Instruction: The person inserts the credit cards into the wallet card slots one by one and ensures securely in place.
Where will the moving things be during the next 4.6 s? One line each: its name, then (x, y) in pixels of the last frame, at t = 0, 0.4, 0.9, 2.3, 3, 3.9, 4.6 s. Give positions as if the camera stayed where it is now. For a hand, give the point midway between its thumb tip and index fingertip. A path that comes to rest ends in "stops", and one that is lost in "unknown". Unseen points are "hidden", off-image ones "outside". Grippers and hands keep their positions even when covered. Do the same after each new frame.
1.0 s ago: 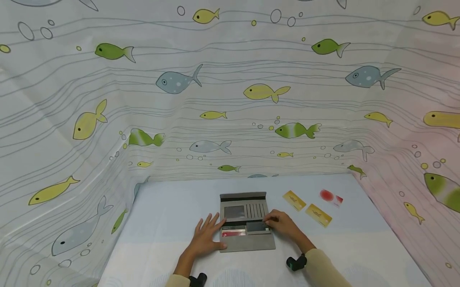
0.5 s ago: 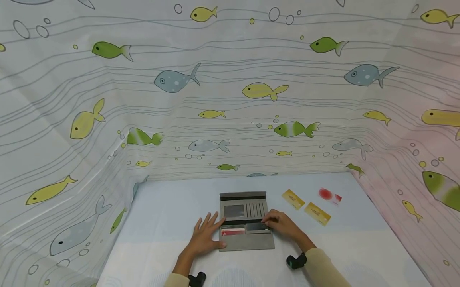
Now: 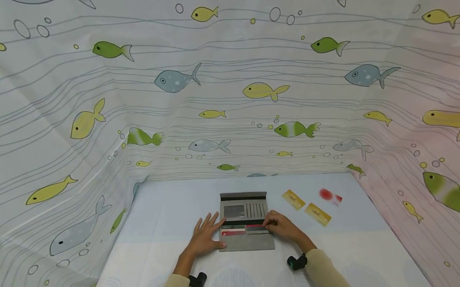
right hand: (260, 229) (258, 230) (253, 230) (265, 222) (312, 209) (321, 220) (323, 221)

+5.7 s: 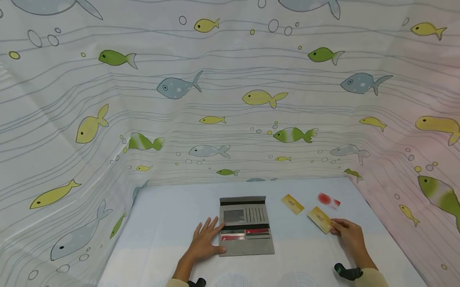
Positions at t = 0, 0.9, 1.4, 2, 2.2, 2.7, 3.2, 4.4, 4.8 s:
gold credit card: (321, 220) (301, 223) (281, 226) (266, 226) (262, 227) (258, 224) (259, 228) (258, 231) (258, 231)
right hand: (330, 223) (308, 223) (287, 224) (272, 224) (268, 224) (263, 225) stops

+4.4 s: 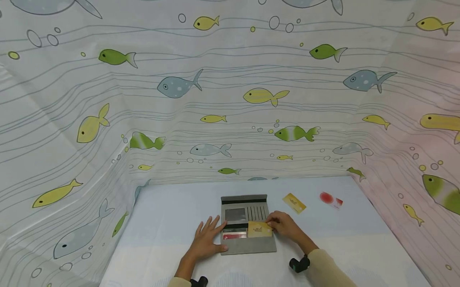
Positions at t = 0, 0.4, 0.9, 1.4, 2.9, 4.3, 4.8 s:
right hand: (264, 224) (263, 225) (263, 228) (263, 231) (263, 236) (262, 233) (266, 228)

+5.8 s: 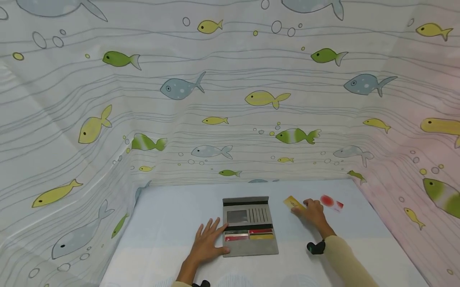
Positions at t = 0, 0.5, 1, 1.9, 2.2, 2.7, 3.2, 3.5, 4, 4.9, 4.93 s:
gold credit card: (294, 205) (294, 205) (301, 204) (293, 213) (287, 212) (279, 213) (276, 212) (275, 211) (273, 213) (268, 214) (269, 214)
right hand: (296, 207) (297, 211) (304, 206) (299, 208) (293, 208) (283, 208) (279, 207) (277, 207) (273, 210) (268, 215) (268, 216)

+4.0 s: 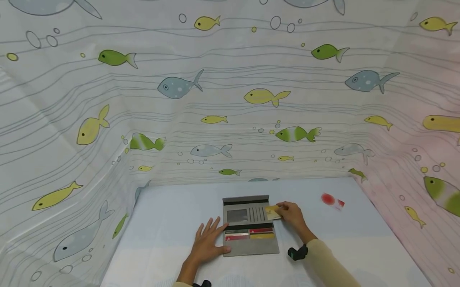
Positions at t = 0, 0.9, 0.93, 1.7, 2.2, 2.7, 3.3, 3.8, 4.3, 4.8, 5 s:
right hand: (274, 209) (269, 214) (268, 214) (266, 215) (266, 217) (264, 217) (266, 210) (281, 204) (313, 196) (331, 200) (333, 201)

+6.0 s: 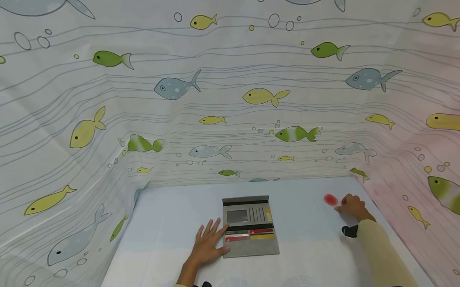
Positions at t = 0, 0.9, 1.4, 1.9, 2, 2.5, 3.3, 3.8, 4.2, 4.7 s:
red and white credit card: (335, 202) (333, 200) (329, 200) (311, 207) (310, 207) (299, 209) (276, 210) (272, 210) stops
right hand: (337, 208) (338, 201) (336, 197) (319, 204) (317, 206) (307, 208) (282, 207) (277, 206) (274, 205) (272, 205)

